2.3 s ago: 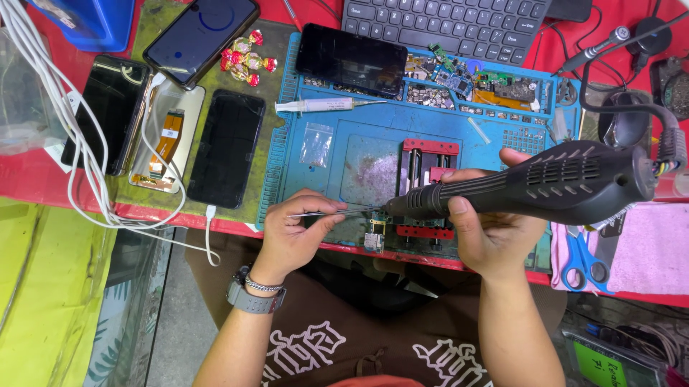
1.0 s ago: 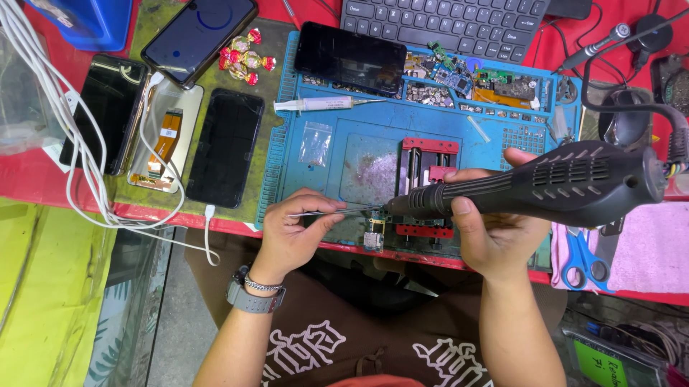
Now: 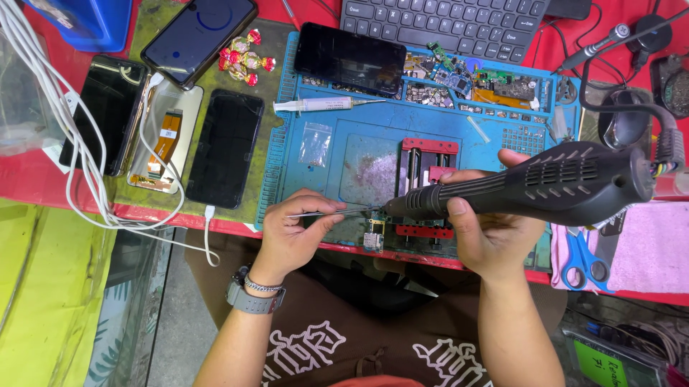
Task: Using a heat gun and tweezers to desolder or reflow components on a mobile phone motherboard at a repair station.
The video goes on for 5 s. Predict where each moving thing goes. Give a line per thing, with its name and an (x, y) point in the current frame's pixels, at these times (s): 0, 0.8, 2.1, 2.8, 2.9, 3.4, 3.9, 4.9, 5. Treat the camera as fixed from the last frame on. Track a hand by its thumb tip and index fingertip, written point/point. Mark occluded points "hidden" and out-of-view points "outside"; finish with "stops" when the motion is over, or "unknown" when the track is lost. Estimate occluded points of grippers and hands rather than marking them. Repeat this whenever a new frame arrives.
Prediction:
black hot air gun: (522, 189) (518, 186) (522, 188) (527, 190) (528, 191) (538, 193) (539, 197) stops
metal tweezers: (326, 213) (326, 213) (327, 213) (327, 213) (328, 213) (322, 212) (299, 187) (315, 215) (321, 213)
left hand: (340, 217)/(337, 211) (339, 217)/(336, 211) (340, 217)/(336, 211) (340, 218)/(336, 211) (340, 218)/(336, 211) (335, 215)/(329, 210) (306, 189)/(302, 184) (330, 221)/(324, 212) (334, 217)/(328, 210)
right hand: (457, 199)/(502, 157) (455, 198)/(501, 157) (456, 200)/(504, 158) (461, 200)/(509, 160) (462, 201)/(509, 158) (471, 199)/(519, 157) (478, 201)/(527, 161) (472, 206)/(518, 166) (471, 206)/(518, 167)

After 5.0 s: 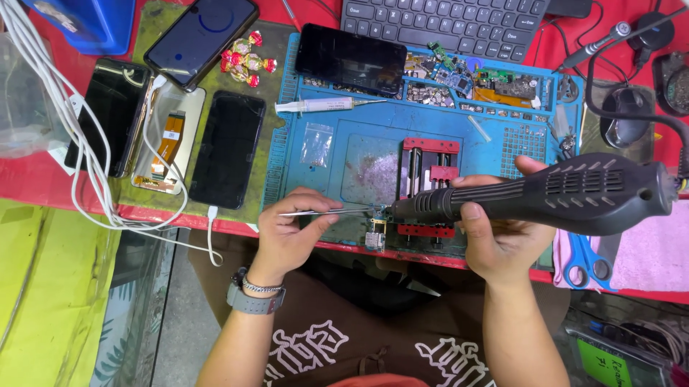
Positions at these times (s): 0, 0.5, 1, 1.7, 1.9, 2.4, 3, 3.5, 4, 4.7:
black hot air gun: (536, 198) (528, 193) (526, 195) (523, 198) (522, 198) (529, 198) (525, 199) (522, 199) (524, 200) (529, 201)

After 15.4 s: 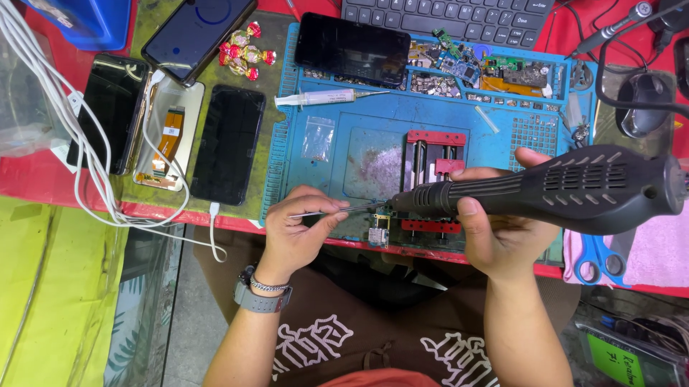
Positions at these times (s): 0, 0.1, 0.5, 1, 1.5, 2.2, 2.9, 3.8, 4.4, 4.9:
black hot air gun: (537, 193) (537, 194) (574, 195) (545, 119) (555, 144) (573, 141) (576, 126) (564, 131) stops
metal tweezers: (331, 212) (331, 212) (293, 200) (291, 186) (291, 186) (313, 225) (322, 203) stops
white flux syringe: (324, 97) (324, 97) (324, 97) (324, 97) (324, 97) (324, 97) (331, 97) (320, 245) stops
left hand: (345, 214)/(340, 209) (345, 214)/(340, 209) (306, 202)/(297, 198) (299, 187)/(295, 184) (298, 188)/(292, 183) (318, 233)/(314, 228) (307, 114)/(316, 93) (309, 253)/(296, 246) (309, 243)/(295, 248) (311, 241)/(301, 247)
right hand: (468, 198)/(514, 164) (469, 199)/(518, 164) (521, 196)/(574, 162) (527, 118)/(550, 87) (526, 147)/(553, 113) (562, 133)/(574, 109) (588, 116)/(588, 98) (576, 119)/(570, 103) stops

